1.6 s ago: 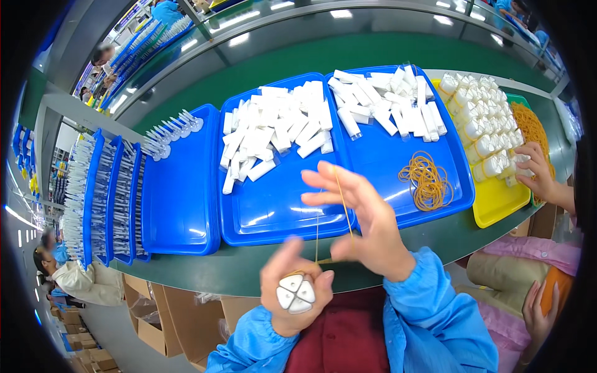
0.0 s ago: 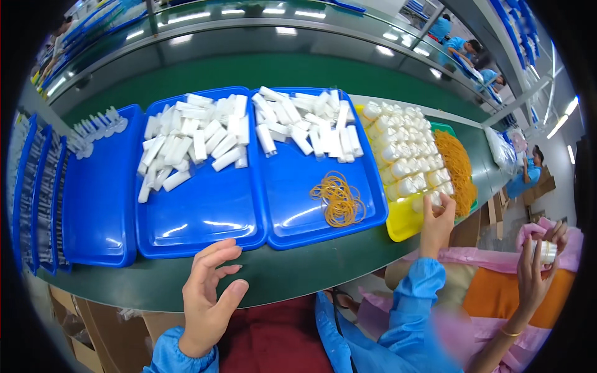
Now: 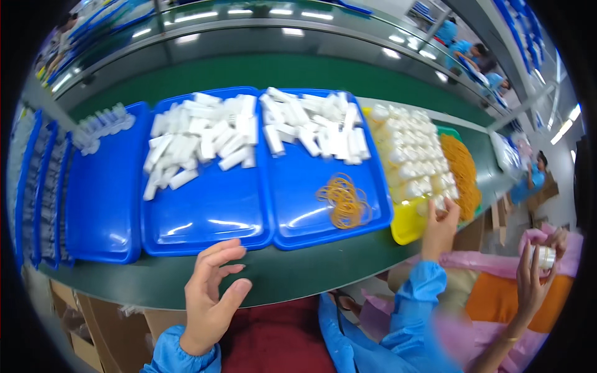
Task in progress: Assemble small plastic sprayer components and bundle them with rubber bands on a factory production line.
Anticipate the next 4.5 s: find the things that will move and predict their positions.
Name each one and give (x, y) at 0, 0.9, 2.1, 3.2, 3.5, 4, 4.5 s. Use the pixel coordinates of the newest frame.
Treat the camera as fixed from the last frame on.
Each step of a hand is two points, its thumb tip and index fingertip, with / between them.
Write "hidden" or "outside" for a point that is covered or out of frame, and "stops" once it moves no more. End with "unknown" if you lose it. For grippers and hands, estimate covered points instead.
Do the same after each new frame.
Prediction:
bundle of white tubes: (437, 203) (421, 225) (421, 225) hidden hidden hidden hidden
clear four-pronged plastic base: hidden hidden (244, 301) (214, 288) (234, 294) (213, 275) (220, 285)
white plastic tube: hidden (197, 197) (279, 253) (224, 277) (246, 292) (218, 258) (223, 272)
white plastic tube: hidden hidden hidden (250, 230) (257, 266) (210, 256) (207, 269)
white plastic tube: hidden hidden hidden (236, 171) (236, 171) (244, 172) (221, 214)
left hand: (247, 283)/(241, 248) (102, 141)/(104, 133) (242, 316)/(243, 303) (220, 305)/(214, 299) (235, 315)/(239, 310) (218, 288)/(208, 280) (217, 304)/(224, 296)
right hand: (432, 205)/(446, 201) (202, 194)/(200, 188) (271, 213)/(273, 238) (238, 203)/(243, 217) (234, 247)/(251, 254) (238, 174)/(243, 167) (224, 210)/(218, 186)

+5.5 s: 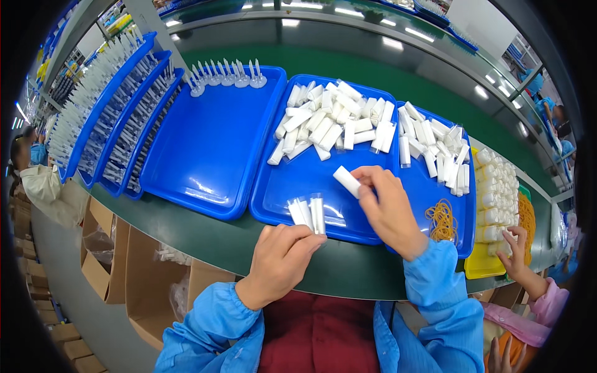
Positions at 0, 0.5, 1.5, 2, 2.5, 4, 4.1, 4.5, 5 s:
clear four-pronged plastic base: (311, 227) (346, 274) (337, 281) (320, 264) (357, 230) (373, 267) (364, 260) (365, 264) (334, 272)
white plastic tube: (349, 182) (366, 253) hidden hidden hidden hidden hidden hidden hidden
yellow rubber band: hidden hidden hidden (452, 227) (404, 249) (340, 298) (347, 295) (377, 259) (340, 278)
left hand: (311, 248)/(322, 241) (330, 297)/(348, 293) (355, 302)/(353, 290) (353, 280)/(338, 275) (392, 249)/(381, 245) (365, 272)/(367, 268) (365, 279)/(367, 269) (371, 262)/(378, 194) (323, 221)/(363, 225)
right hand: (360, 188)/(360, 181) (349, 229)/(357, 236) (364, 292)/(380, 248) (458, 226)/(461, 229) (432, 250)/(433, 241) (358, 311)/(351, 293) (356, 303)/(353, 279) (350, 287)/(377, 230) (332, 291)/(348, 261)

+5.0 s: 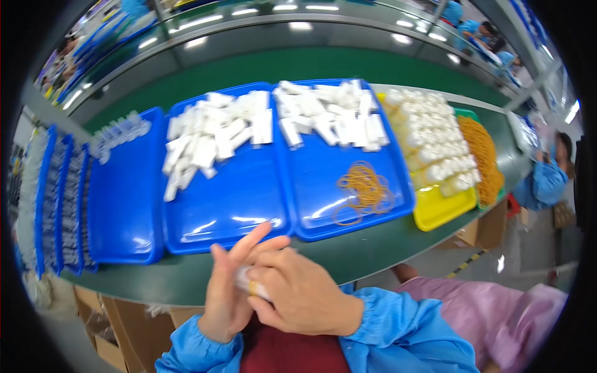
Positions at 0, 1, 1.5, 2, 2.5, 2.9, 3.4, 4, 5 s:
clear four-pronged plastic base: (252, 282) (443, 192) stops
clear four-pronged plastic base: (101, 154) (101, 154) (97, 144) (114, 181) (221, 273) (240, 281) (233, 276) (182, 261) (229, 281)
white plastic tube: hidden hidden hidden (261, 202) (257, 221) (267, 230) (263, 250) (203, 242) (258, 267)
white plastic tube: hidden hidden hidden (218, 208) (218, 208) (218, 208) (218, 208) (224, 210) (285, 224)
left hand: (203, 242)/(266, 226) (146, 188)/(145, 179) (110, 153)/(110, 148) (128, 189)/(125, 175) (241, 292)/(250, 286) (251, 300)/(268, 295) (249, 301)/(264, 291) (213, 272)/(202, 266) (248, 305)/(256, 298)
right hand: (256, 300)/(248, 270) (379, 180)/(376, 160) (237, 183)/(215, 168) (268, 209)/(254, 196) (259, 203)/(252, 185) (267, 216)/(259, 194) (263, 247)/(252, 217) (243, 203)/(227, 196) (276, 175)/(277, 209)

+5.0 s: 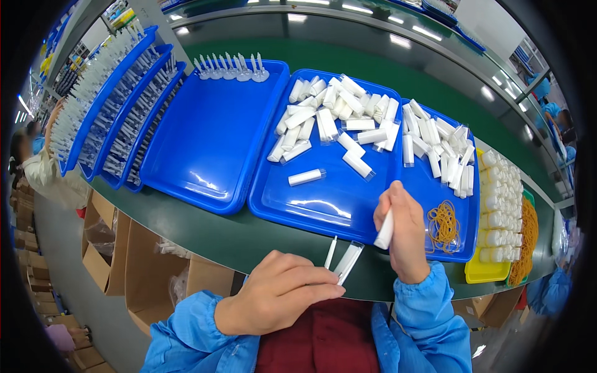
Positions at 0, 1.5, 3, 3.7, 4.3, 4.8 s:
clear four-pronged plastic base: (334, 268) (319, 257) (299, 267) (288, 225) (333, 271) (338, 272)
white plastic tube: (385, 230) (346, 261) hidden hidden hidden hidden
white plastic tube: (306, 177) (306, 177) (340, 208) (307, 209) hidden hidden
white plastic tube: (358, 165) (358, 165) (358, 165) (358, 165) (372, 228) (364, 253)
left hand: (317, 294)/(337, 290) (321, 286)/(329, 273) (310, 283)/(329, 277) (301, 243)/(306, 233) (322, 296)/(346, 288) (327, 302)/(348, 293)
right hand: (397, 184)/(381, 213) (363, 213)/(347, 224) (343, 201)/(341, 176) (373, 169)/(377, 152) (375, 185)/(369, 215) (358, 213)/(365, 234)

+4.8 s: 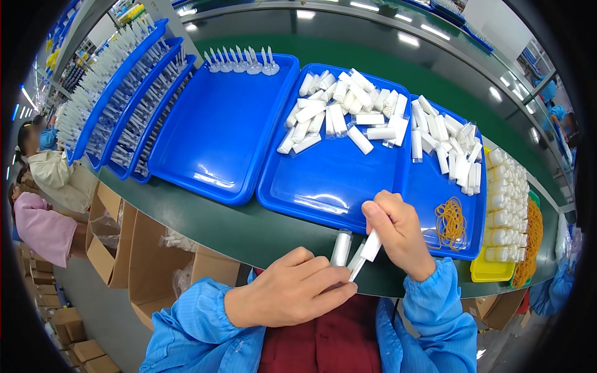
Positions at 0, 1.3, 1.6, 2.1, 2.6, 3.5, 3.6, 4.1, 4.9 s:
clear four-pronged plastic base: (347, 261) (335, 259) (348, 255) (367, 246) (366, 245) (364, 244) (379, 250) (360, 260) (491, 256)
yellow rubber band: hidden (429, 239) (379, 263) hidden hidden (350, 252) (368, 259) (360, 261) hidden
left hand: (333, 296)/(355, 287) (358, 280)/(352, 266) (375, 263)/(368, 249) (369, 270)/(361, 250) (407, 287)/(412, 236) (393, 245)/(384, 206) (386, 250)/(382, 187) (355, 218)/(375, 203) (352, 225)/(347, 194)
right hand: (366, 206)/(372, 227) (423, 256)/(432, 241) (395, 267)/(395, 262) (380, 263)/(384, 237) (420, 199)/(417, 165) (435, 258)/(392, 198) (397, 272)/(391, 203) (347, 271)/(360, 242) (483, 257)/(497, 253)

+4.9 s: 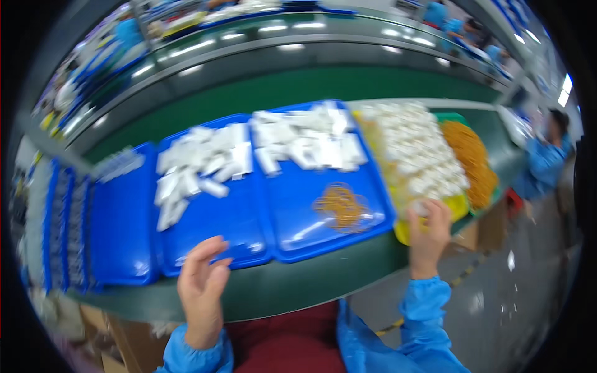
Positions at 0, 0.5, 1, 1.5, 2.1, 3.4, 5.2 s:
clear four-pronged plastic base: (136, 159) (136, 159) (133, 158) (162, 217) (233, 303) (220, 296) (210, 298)
white plastic tube: hidden hidden (244, 217) (249, 223) (260, 254) (238, 286) (211, 285)
white plastic tube: (214, 188) (214, 188) (214, 188) (214, 188) (214, 188) (230, 247) (209, 285)
left hand: (221, 267)/(213, 241) (193, 270)/(187, 254) (145, 178)/(144, 172) (166, 228)/(165, 218) (244, 320)/(244, 308) (237, 316)/(239, 309) (228, 319)/(232, 308)
right hand: (415, 214)/(427, 202) (231, 192)/(227, 180) (246, 223)/(242, 209) (245, 221)/(243, 193) (257, 250)/(252, 224) (229, 237)/(226, 218) (233, 256)/(223, 223)

